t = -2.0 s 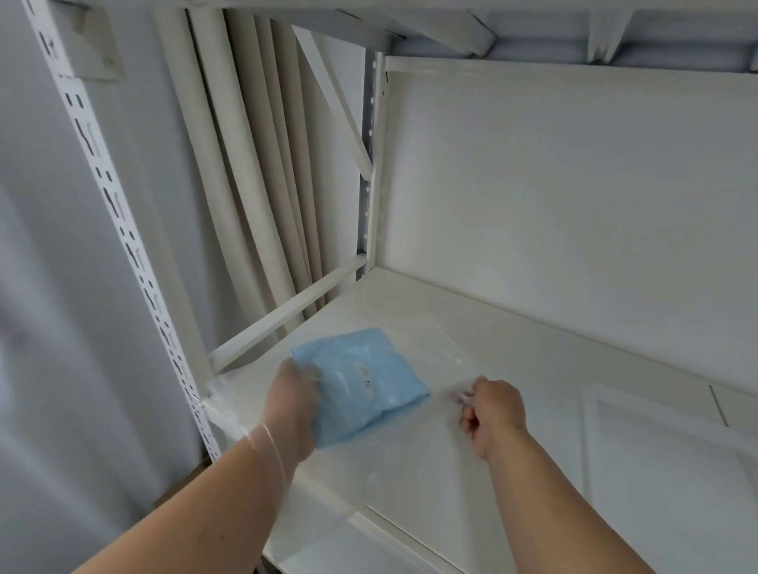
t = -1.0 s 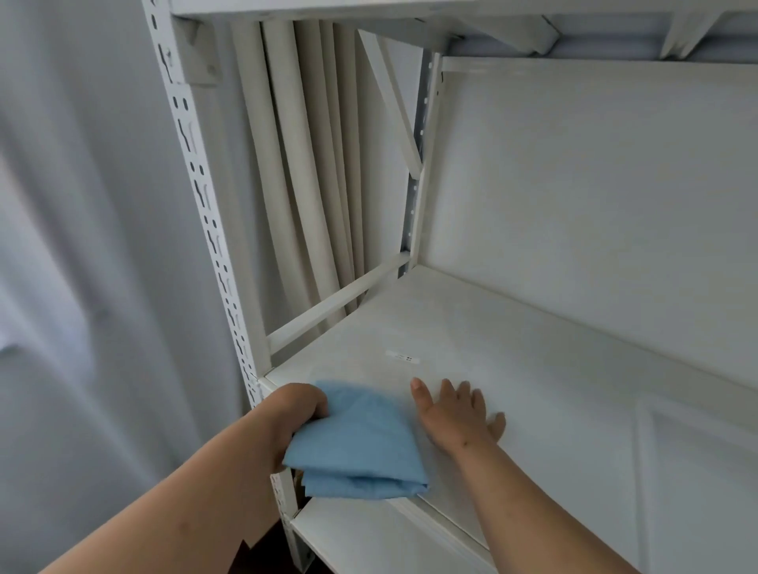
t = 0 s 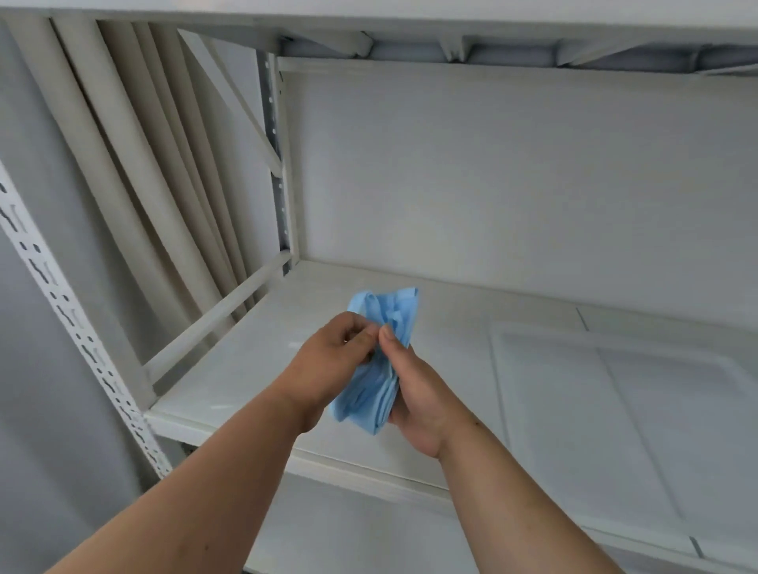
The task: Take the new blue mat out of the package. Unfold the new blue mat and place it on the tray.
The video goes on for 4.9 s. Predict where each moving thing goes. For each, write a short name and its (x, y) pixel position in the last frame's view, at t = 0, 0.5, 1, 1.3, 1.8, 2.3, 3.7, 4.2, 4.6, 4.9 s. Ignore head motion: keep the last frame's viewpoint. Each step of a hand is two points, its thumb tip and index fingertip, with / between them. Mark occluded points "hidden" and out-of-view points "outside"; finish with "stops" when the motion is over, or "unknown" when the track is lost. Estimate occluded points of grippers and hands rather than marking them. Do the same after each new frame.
blue and white absorbent mat: (377, 361) (477, 379) (579, 399) (652, 408) (645, 402) (649, 380) (604, 385) (647, 404) (633, 415) (618, 414)
left hand: (380, 327)/(380, 342) (472, 359)/(439, 317) (503, 369)/(473, 331) (668, 321)/(627, 318) (639, 311)/(626, 343) (576, 358)/(589, 349) (533, 372)/(530, 373) (473, 357)/(477, 377) (499, 405)/(502, 403) (468, 388)/(471, 397)
right hand: (379, 325)/(357, 328) (503, 352)/(463, 358) (658, 361)/(623, 362) (676, 362)/(636, 358) (689, 344)/(651, 345) (730, 397)/(707, 387) (677, 370)/(680, 378) outside (688, 398)/(689, 386) (668, 417)/(676, 407)

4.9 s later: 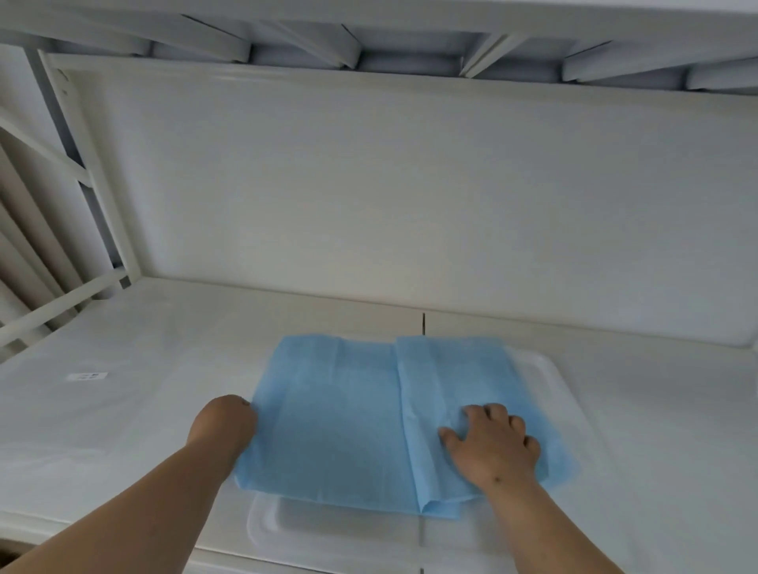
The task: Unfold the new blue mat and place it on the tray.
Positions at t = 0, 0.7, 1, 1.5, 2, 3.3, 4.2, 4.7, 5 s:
blue and white absorbent mat: (400, 424) (396, 417) (400, 424) (399, 411) (409, 452) (408, 483) (426, 468) (451, 504) (448, 511)
left hand: (245, 411)/(253, 420) (276, 373)/(287, 365) (277, 388)/(295, 385) (310, 422)/(332, 409) (327, 486)/(359, 500) (375, 461)/(423, 437) outside (440, 554)/(408, 492) (418, 492)/(401, 447)
right hand: (442, 422)/(463, 409) (394, 427)/(418, 404) (427, 422)/(427, 411) (491, 406)/(486, 408) (412, 344)/(429, 322) (435, 412)/(442, 425) (502, 419)/(522, 329) (581, 495)/(620, 513) (505, 450)/(505, 407)

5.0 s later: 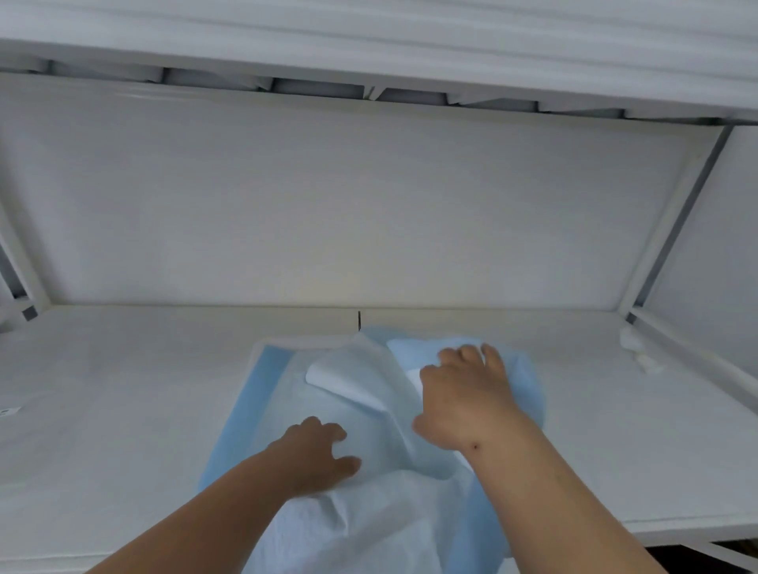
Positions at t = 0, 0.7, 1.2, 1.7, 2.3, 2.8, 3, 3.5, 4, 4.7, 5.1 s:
blue and white absorbent mat: (385, 467) (376, 462) (365, 440) (371, 405) (376, 425) (379, 427) (386, 431) (389, 436) (376, 430) (374, 435) (377, 449)
left hand: (359, 458)/(343, 426) (264, 426)/(250, 378) (229, 385)/(232, 396) (227, 348)/(231, 355) (222, 399)/(216, 376) (233, 383)/(221, 356) (291, 401)/(280, 373) (255, 418)/(234, 387) (239, 423)/(220, 416) (238, 412)/(238, 397) (233, 429)/(228, 405)
right hand: (423, 403)/(423, 371) (438, 392)/(448, 368) (447, 364)/(446, 371) (479, 352)/(498, 348) (458, 400)/(464, 393) (458, 398)/(476, 362) (441, 405)/(470, 384) (451, 408)/(469, 406) (417, 375)/(416, 369) (419, 394)/(406, 391) (414, 404)/(416, 400)

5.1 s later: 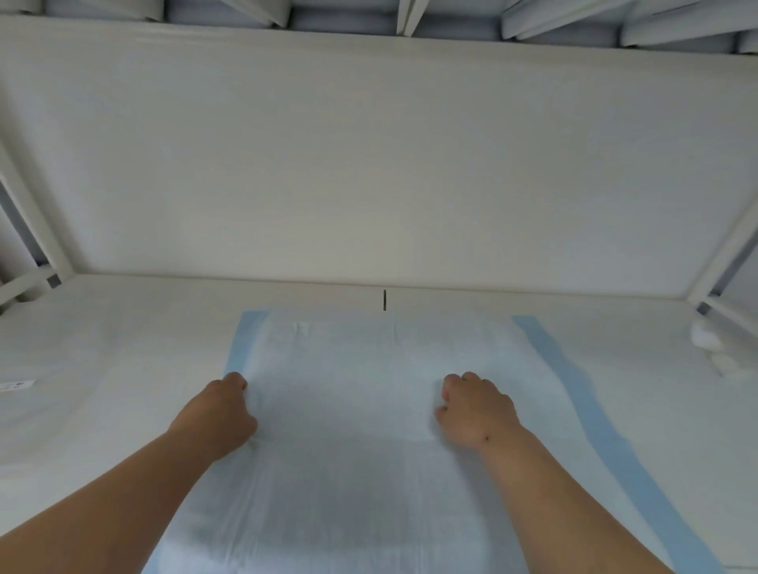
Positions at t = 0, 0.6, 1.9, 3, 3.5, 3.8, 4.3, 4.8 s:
blue and white absorbent mat: (400, 450) (398, 458) (390, 418) (375, 432) (395, 445) (395, 447) (393, 453) (403, 445)
left hand: (244, 418)/(240, 390) (271, 373)/(267, 348) (272, 334)/(280, 334) (268, 302)/(265, 313) (256, 326)/(261, 337) (257, 324)/(264, 337) (255, 333)/(262, 347) (264, 361)/(255, 371)
right hand: (445, 401)/(446, 396) (494, 362)/(487, 363) (488, 351)/(481, 334) (507, 356)/(495, 345) (535, 346)/(528, 354) (568, 361)/(564, 374) (522, 362)/(508, 342) (543, 351)/(540, 359)

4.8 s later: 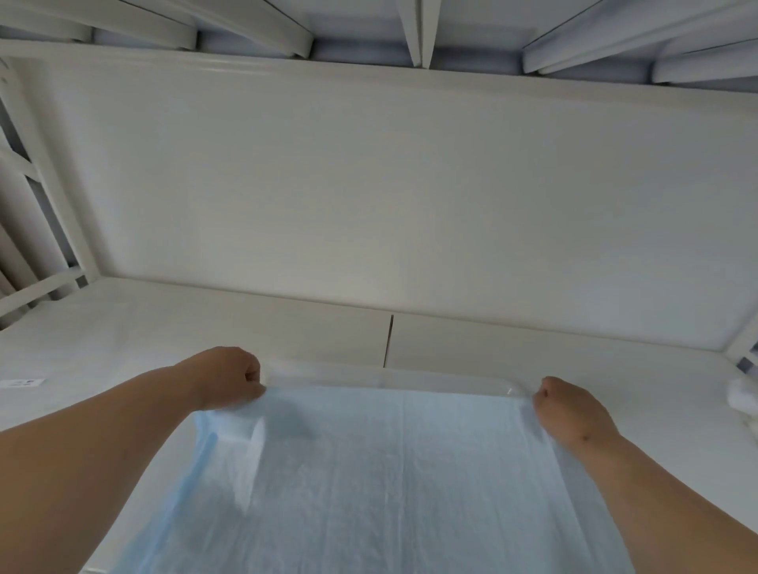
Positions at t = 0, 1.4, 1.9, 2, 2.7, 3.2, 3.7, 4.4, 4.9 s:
blue and white absorbent mat: (388, 488) (390, 451) (384, 445) (382, 443) (377, 459) (394, 462) (396, 459) (364, 486) (339, 491)
left hand: (257, 382)/(246, 392) (242, 371)/(250, 354) (220, 357)/(231, 359) (221, 356)/(228, 356) (255, 363)/(258, 347) (298, 405)/(302, 372) (306, 399)/(302, 365) (227, 419)/(197, 387) (221, 451)/(188, 403)
right hand: (550, 399)/(547, 408) (457, 407)/(463, 398) (460, 408)/(469, 385) (460, 408)/(470, 385) (462, 408)/(473, 386) (454, 414)/(467, 399) (455, 415)/(473, 395) (312, 383)/(311, 378) (300, 387)/(308, 384)

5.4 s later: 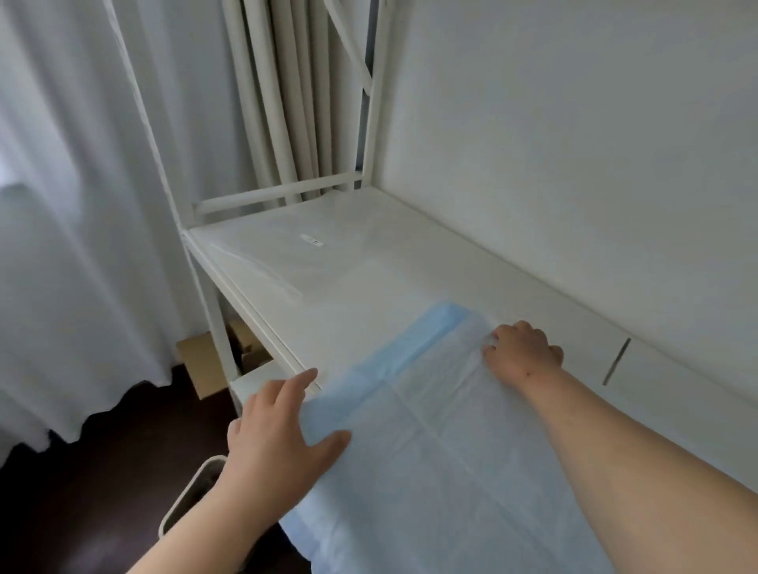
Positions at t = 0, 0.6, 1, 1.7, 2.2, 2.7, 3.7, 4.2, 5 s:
blue and white absorbent mat: (486, 467) (483, 459) (483, 455) (494, 460) (485, 462) (494, 480) (467, 445) (497, 447) (546, 487)
left hand: (351, 424)/(318, 359) (330, 437)/(255, 431) (343, 498)/(337, 499) (344, 491)/(354, 485) (287, 506)/(299, 480) (269, 571)/(295, 546) (294, 499)/(280, 495) (419, 423)/(409, 428) (443, 466)/(428, 387)
right hand: (490, 340)/(496, 335) (508, 338)/(513, 334) (518, 328)/(528, 324) (532, 323)/(532, 304) (554, 321)/(532, 312) (573, 324)/(556, 316) (518, 323)/(508, 314) (498, 338)/(498, 333) (477, 353)/(501, 331)

